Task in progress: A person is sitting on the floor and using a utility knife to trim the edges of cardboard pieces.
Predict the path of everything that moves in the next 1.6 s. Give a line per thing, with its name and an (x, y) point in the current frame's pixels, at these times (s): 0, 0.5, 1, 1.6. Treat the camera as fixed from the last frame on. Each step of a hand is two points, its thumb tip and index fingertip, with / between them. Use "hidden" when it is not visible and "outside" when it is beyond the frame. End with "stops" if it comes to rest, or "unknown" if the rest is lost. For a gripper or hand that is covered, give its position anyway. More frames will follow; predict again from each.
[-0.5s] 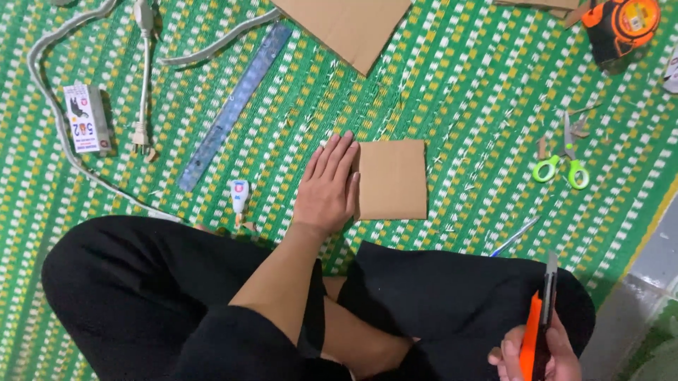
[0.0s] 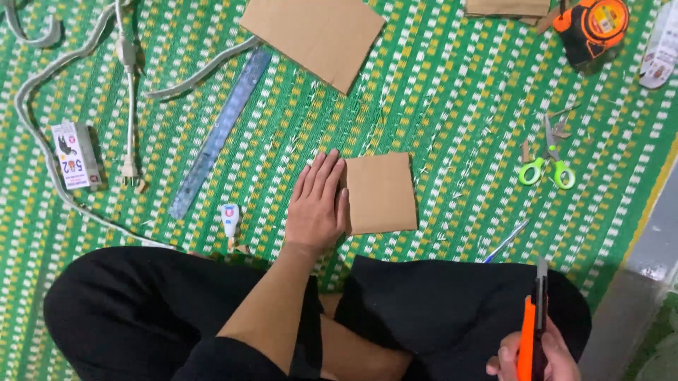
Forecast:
left hand: (345, 191)/(339, 160) (349, 192)/(345, 160) (357, 197)/(352, 161) (375, 222)/(357, 168)
right hand: (509, 349)/(538, 311) (548, 352)/(529, 313) (561, 348)/(542, 307) (552, 340)/(544, 302)

